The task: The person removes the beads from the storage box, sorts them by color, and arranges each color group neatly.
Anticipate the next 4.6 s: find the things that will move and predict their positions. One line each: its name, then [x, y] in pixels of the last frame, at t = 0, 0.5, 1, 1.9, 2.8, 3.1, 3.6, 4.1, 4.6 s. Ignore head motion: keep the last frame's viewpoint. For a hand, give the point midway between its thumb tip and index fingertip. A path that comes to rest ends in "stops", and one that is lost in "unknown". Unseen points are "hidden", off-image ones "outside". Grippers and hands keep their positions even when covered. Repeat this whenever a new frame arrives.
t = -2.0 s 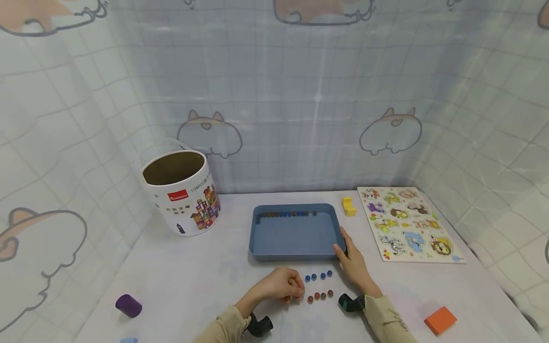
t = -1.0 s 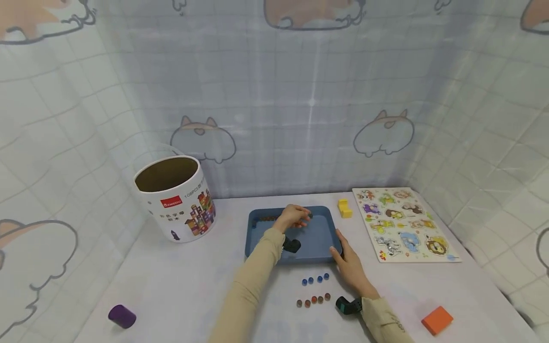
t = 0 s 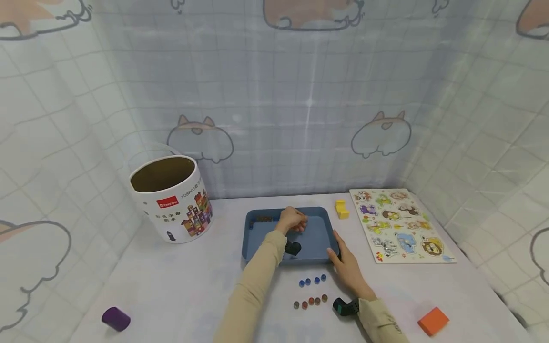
red-green glass bead: hidden [289, 241] [287, 302] stops
red-green glass bead: hidden hidden hidden hidden hidden hidden [286, 240] [280, 301] [281, 303]
left hand: [301, 220] [284, 247] [281, 307] [297, 216] [297, 224] [295, 219] [280, 248] [274, 305] [278, 288]

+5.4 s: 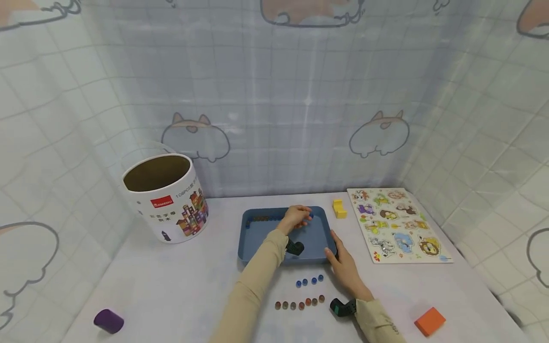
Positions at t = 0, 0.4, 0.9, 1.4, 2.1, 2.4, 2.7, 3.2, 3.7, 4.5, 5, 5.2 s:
blue glass bead: [312, 215] [317, 222] [321, 228] [307, 223] [290, 282] stops
blue glass bead: hidden hidden hidden hidden hidden hidden hidden hidden hidden [290, 223] [285, 278] [284, 283]
left hand: [304, 213] [309, 216] [317, 223] [301, 222] [284, 282] [285, 287] [288, 286] [284, 223] [281, 217] [284, 226] [281, 280] [279, 288]

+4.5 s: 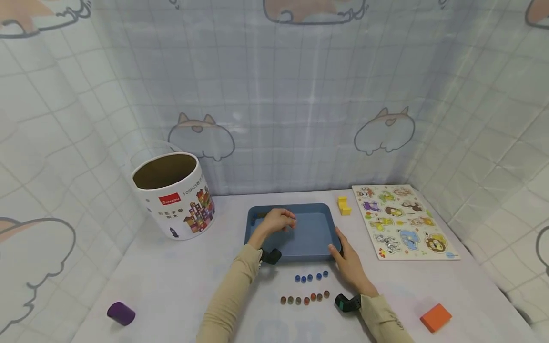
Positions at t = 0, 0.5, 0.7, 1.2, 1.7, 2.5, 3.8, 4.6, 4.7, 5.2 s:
blue glass bead: [294, 220] [290, 274] [289, 278] stops
red-green glass bead: hidden [288, 214] [288, 214] [288, 214] [288, 214] hidden [274, 282] [275, 298] stops
left hand: [288, 222] [285, 276] [284, 283] [287, 275] [277, 219] [282, 219] [269, 283] [273, 276] [273, 254] [276, 214]

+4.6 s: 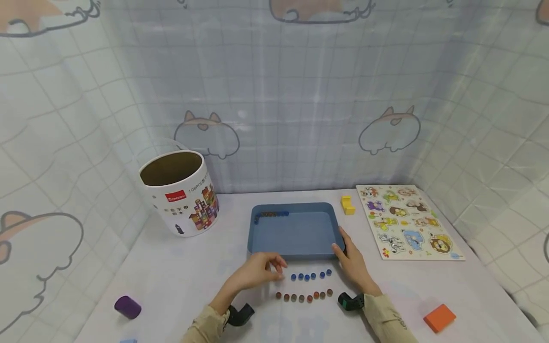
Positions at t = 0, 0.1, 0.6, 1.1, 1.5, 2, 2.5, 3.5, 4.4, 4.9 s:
blue glass bead: [287, 213] [287, 213] hidden hidden hidden [285, 222] [284, 274] [287, 280] stops
left hand: [277, 274] [277, 252] [280, 213] [281, 217] [282, 219] [278, 225] [277, 276] [276, 229] [275, 215] [278, 216]

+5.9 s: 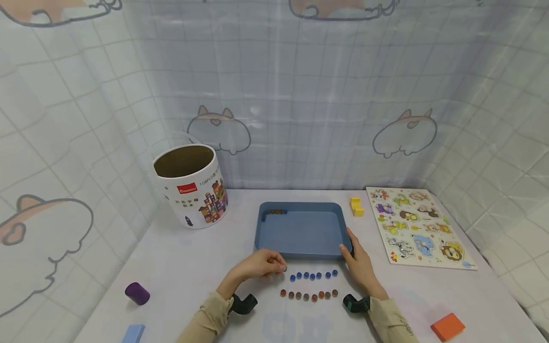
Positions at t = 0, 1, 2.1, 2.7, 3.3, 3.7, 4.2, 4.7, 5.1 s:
blue glass bead: hidden hidden hidden hidden [285, 228] [278, 268] [280, 276] stops
left hand: [278, 270] [278, 252] [278, 210] [283, 215] [279, 231] [271, 270] [276, 276] [277, 214] [277, 212]

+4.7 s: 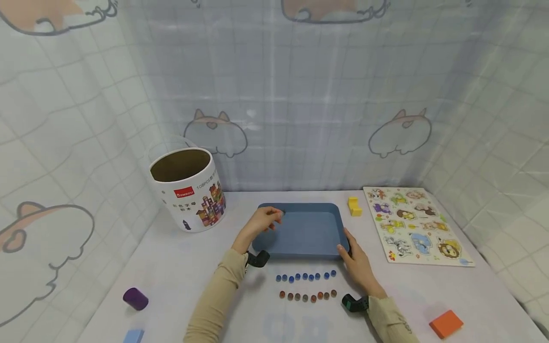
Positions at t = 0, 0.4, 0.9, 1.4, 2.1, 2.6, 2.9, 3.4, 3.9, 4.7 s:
red-green glass bead: hidden hidden hidden hidden [288, 213] [279, 239] [273, 251] [277, 290] stops
left hand: [275, 215] [275, 213] [282, 213] [284, 219] [283, 218] [272, 246] [266, 258] [271, 292] [268, 298] [275, 246]

